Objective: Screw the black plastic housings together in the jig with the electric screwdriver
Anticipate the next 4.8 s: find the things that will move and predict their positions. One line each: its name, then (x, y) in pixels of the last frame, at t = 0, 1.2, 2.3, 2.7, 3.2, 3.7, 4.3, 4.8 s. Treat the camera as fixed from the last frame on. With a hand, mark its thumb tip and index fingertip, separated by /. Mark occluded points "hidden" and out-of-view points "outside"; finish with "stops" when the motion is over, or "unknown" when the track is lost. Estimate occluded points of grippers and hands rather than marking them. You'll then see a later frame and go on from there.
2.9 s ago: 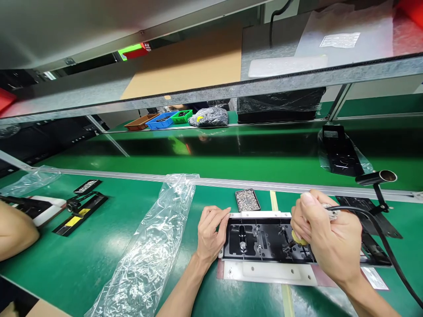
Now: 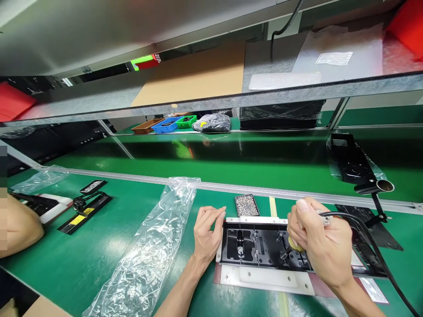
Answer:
left hand: (223, 214)/(230, 210) (337, 217)/(340, 228) (341, 219)/(330, 224) (348, 220)/(333, 224) (338, 220)/(332, 224) stops

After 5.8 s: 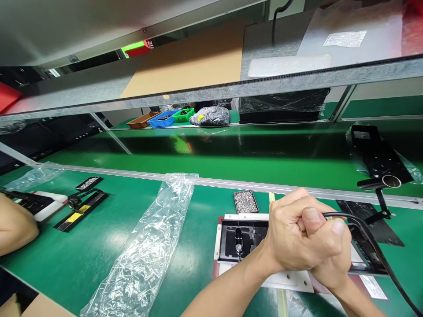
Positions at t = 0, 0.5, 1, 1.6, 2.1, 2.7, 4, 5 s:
left hand: (351, 225)/(333, 229) (340, 225)/(331, 228) (352, 224)/(332, 227) (342, 224)/(333, 228) (338, 225)/(335, 228) (341, 225)/(332, 228) stops

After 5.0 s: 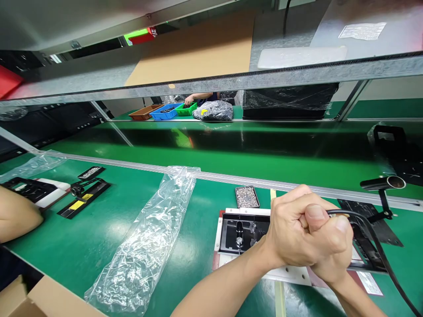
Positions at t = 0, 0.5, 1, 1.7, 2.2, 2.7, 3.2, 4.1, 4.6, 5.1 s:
left hand: (348, 223)/(336, 227) (349, 223)/(336, 227) (350, 225)/(337, 227) (347, 226)/(336, 229) (350, 227)/(333, 230) (351, 228)/(336, 231) (347, 228)/(333, 232) (345, 229)/(334, 233) (347, 230)/(335, 237) (315, 214)/(308, 174)

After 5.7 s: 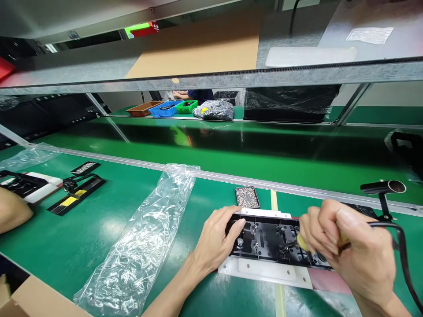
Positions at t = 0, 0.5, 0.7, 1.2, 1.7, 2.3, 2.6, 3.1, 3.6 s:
yellow-handled corded tool: (322, 237) (330, 207) (320, 210) (315, 212) (309, 209) (307, 203) (307, 199) (306, 201) (302, 201)
left hand: (241, 219)/(244, 211) (237, 223)/(243, 218) (236, 222)/(243, 218) (236, 222)/(243, 219) (235, 222)/(243, 218) (235, 224)/(242, 220) (233, 224)/(241, 219) (233, 225)/(243, 220) (244, 214)/(253, 208)
right hand: (334, 202)/(341, 243) (354, 170)/(348, 202) (339, 171)/(335, 204) (330, 174)/(328, 207) (325, 175)/(320, 209) (304, 179)/(303, 211) (303, 178)/(305, 209) (303, 184)/(304, 213) (299, 179)/(298, 209)

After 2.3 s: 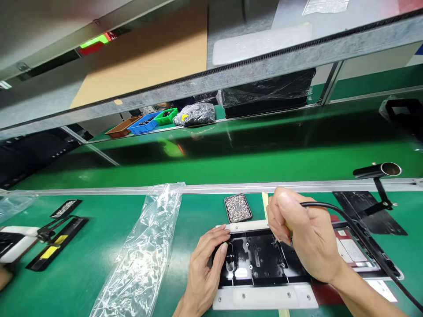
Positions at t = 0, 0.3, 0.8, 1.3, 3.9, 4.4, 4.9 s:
yellow-handled corded tool: (287, 225) (287, 219) (286, 221) (284, 218) (301, 231) (292, 232) (290, 231)
left hand: (224, 245)/(231, 239) (222, 246)/(230, 239) (223, 247)/(232, 239) (227, 239)/(237, 228) (326, 210)/(323, 214) (317, 204)/(321, 211) (315, 203)/(321, 212)
right hand: (278, 195)/(287, 231) (277, 194)/(288, 229) (279, 201)/(287, 234) (275, 194)/(282, 227) (309, 211)/(277, 212) (317, 215)/(278, 230) (312, 215)/(277, 232)

